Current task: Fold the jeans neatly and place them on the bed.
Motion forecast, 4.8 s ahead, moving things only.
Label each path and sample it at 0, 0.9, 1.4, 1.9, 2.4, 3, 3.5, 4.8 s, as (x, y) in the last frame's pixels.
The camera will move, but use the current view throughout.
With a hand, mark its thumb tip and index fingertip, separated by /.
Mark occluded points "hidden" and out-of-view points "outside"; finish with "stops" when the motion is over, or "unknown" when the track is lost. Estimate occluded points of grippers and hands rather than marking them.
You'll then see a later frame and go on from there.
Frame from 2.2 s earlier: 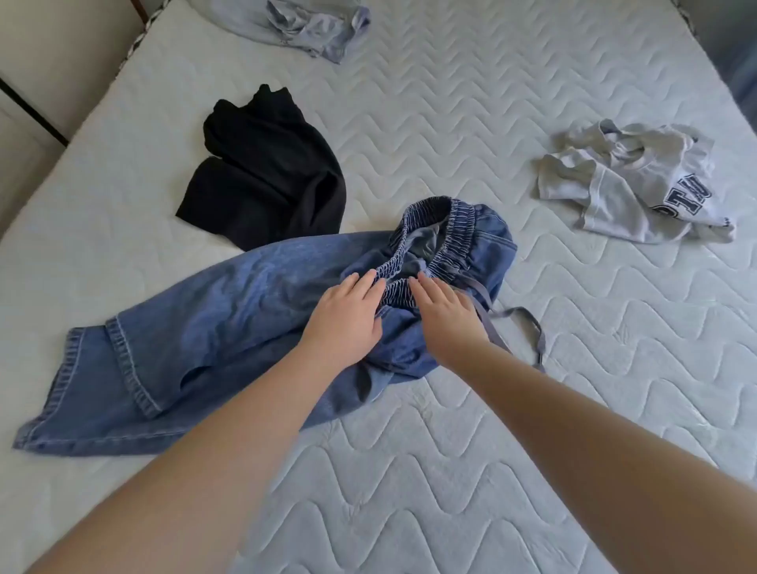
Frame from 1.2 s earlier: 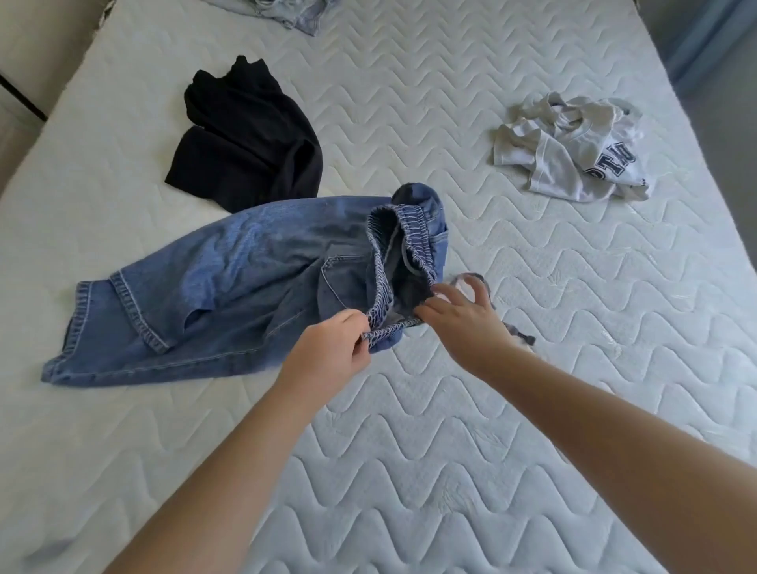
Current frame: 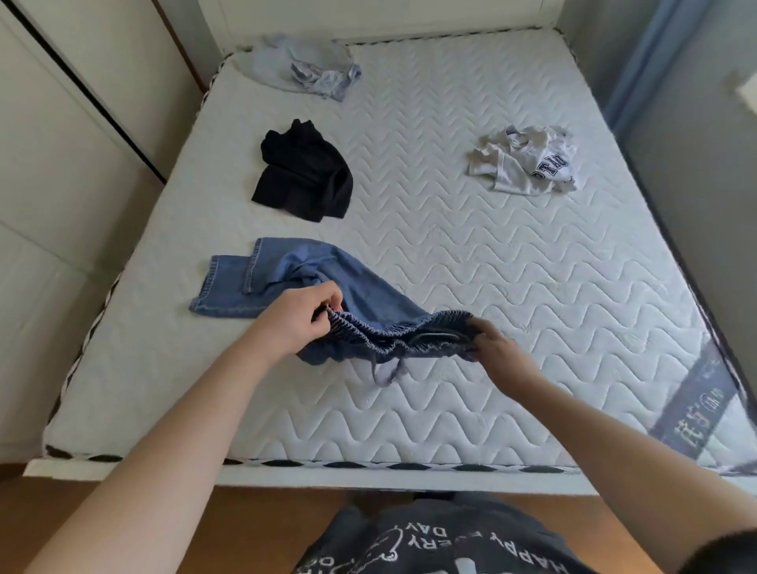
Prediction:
blue denim jeans: (337, 284) (220, 255) outside hidden outside outside outside outside
left hand: (322, 317)/(335, 312) outside unknown
right hand: (475, 350)/(476, 352) outside unknown

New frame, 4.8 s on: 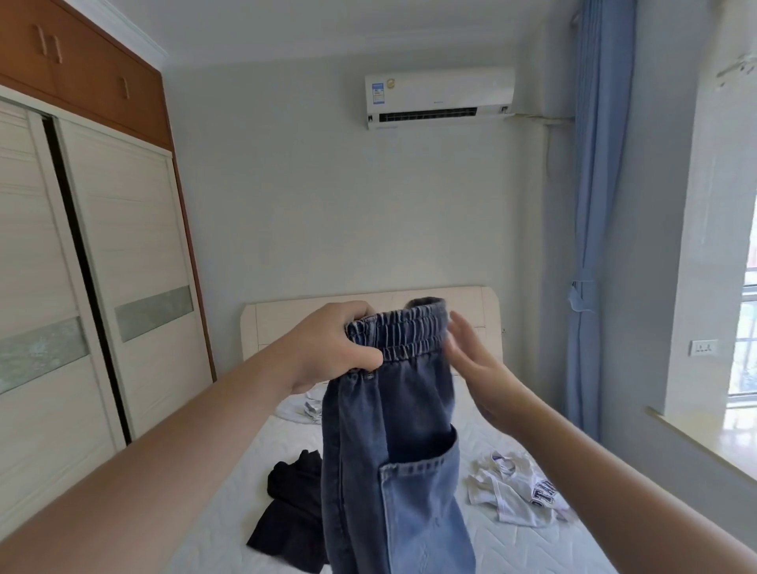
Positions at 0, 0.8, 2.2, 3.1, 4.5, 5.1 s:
blue denim jeans: (396, 462) (415, 489) outside (664, 561) outside outside
left hand: (374, 361)/(385, 341) (391, 417)/(385, 304) (348, 522)/(344, 483) (405, 546)/(392, 461) outside outside
right hand: (438, 340)/(429, 324) (403, 375)/(406, 366) outside outside/(751, 459) outside outside

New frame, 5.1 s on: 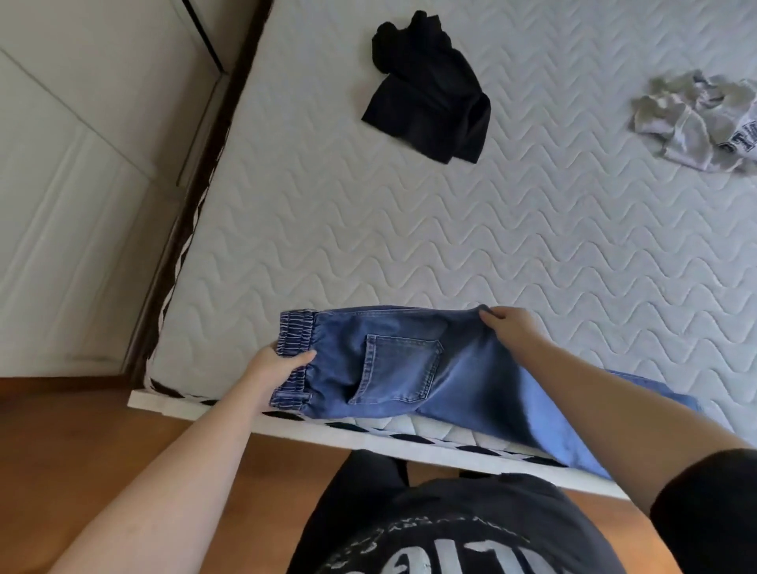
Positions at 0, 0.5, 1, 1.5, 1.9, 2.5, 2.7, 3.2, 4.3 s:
blue denim jeans: (467, 376) (457, 366) (457, 366) (457, 366) (456, 369) (464, 365) (444, 358) (426, 339) (449, 384)
left hand: (316, 357)/(307, 350) (317, 337)/(310, 322) (464, 371)/(463, 357) (587, 413)/(590, 402) (580, 415)/(595, 405) (621, 363)/(620, 390) (585, 365)/(565, 366) (491, 330)/(516, 366) (571, 371)/(567, 368)
right hand: (480, 313)/(476, 319) (457, 318)/(451, 314) (599, 407)/(590, 396) (679, 453)/(686, 443) (644, 423)/(660, 422) (637, 400)/(612, 382) (579, 389)/(569, 372) (523, 350)/(519, 347) (615, 418)/(618, 391)

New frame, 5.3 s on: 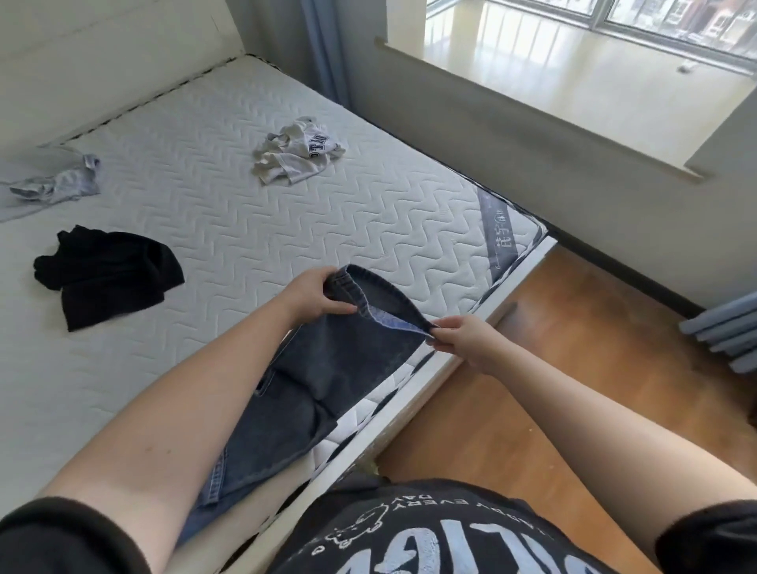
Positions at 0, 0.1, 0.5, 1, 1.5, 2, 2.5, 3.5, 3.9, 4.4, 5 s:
blue denim jeans: (296, 408) (294, 399) (301, 368) (310, 359) (352, 339) (349, 352) (349, 352) (337, 383) (329, 391) (312, 369) (309, 348)
left hand: (353, 310)/(349, 293) (346, 297)/(341, 287) (351, 231)/(344, 234) (364, 222)/(362, 216) (399, 212)/(395, 209) (406, 207)/(406, 204) (355, 267)/(357, 264) (256, 447)/(250, 445) (278, 443)/(269, 447) (293, 388)/(284, 379) (297, 288)/(299, 277)
right hand: (428, 333)/(423, 333) (418, 332)/(421, 326) (423, 289)/(430, 296) (434, 277)/(442, 280) (454, 256)/(461, 257) (472, 251)/(468, 256) (443, 277)/(441, 284) (267, 375)/(253, 374) (247, 384)/(246, 384) (269, 326)/(268, 326) (300, 284)/(303, 278)

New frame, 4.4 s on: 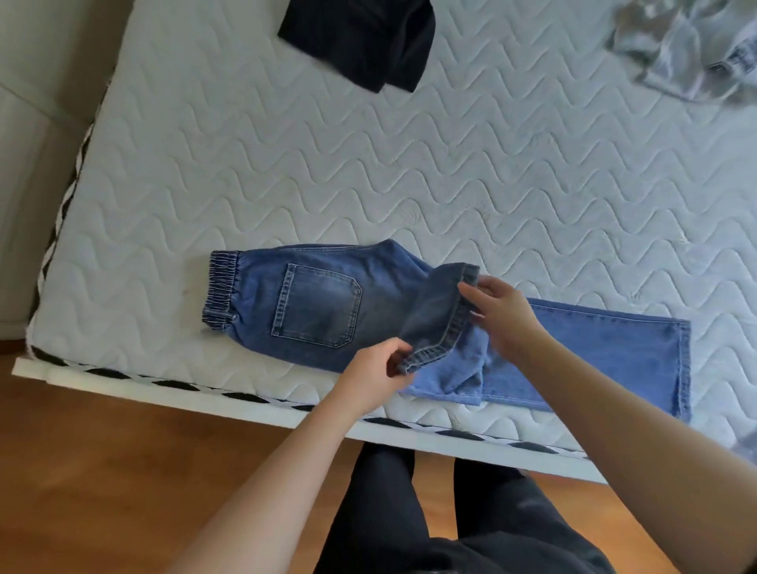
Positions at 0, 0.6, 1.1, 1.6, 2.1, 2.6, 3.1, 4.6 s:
blue denim jeans: (438, 343) (480, 368) (508, 371) (561, 373) (561, 372) (557, 375) (574, 376) (439, 341)
left hand: (414, 377)/(414, 355) (570, 336)/(589, 323) outside outside (723, 339)/(721, 332) (672, 324)/(671, 322) (696, 325)/(703, 317) (399, 267)/(396, 242)
right hand: (458, 286)/(457, 284) (591, 353)/(603, 345) (712, 428)/(711, 433) outside (728, 444)/(720, 450) (674, 418)/(679, 420) (697, 429)/(702, 426) (439, 297)/(442, 279)

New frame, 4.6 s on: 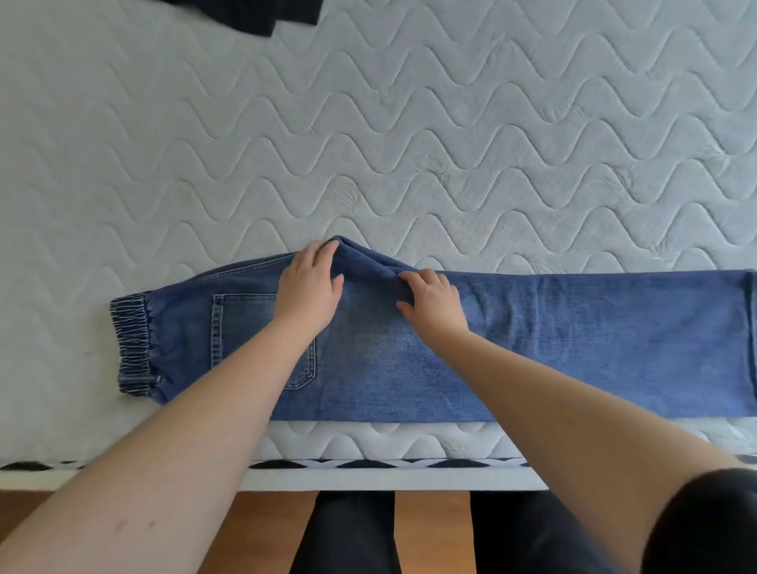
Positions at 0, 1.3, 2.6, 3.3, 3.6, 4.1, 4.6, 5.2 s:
blue denim jeans: (414, 353) (393, 356) (429, 345) (429, 345) (441, 339) (444, 330) (407, 354) (366, 350)
left hand: (338, 273)/(329, 239) (342, 349)/(340, 319) (341, 339)/(337, 311) (575, 362)/(596, 313) (576, 368)/(625, 311) (609, 356)/(632, 318) (460, 317)/(466, 276) (337, 353)/(333, 314)
right hand: (401, 299)/(403, 273) (396, 323)/(383, 285) (499, 325)/(506, 286) (725, 350)/outside (735, 331)/(754, 320) (746, 337)/(750, 323) (622, 342)/(634, 290) (410, 348)/(417, 302)

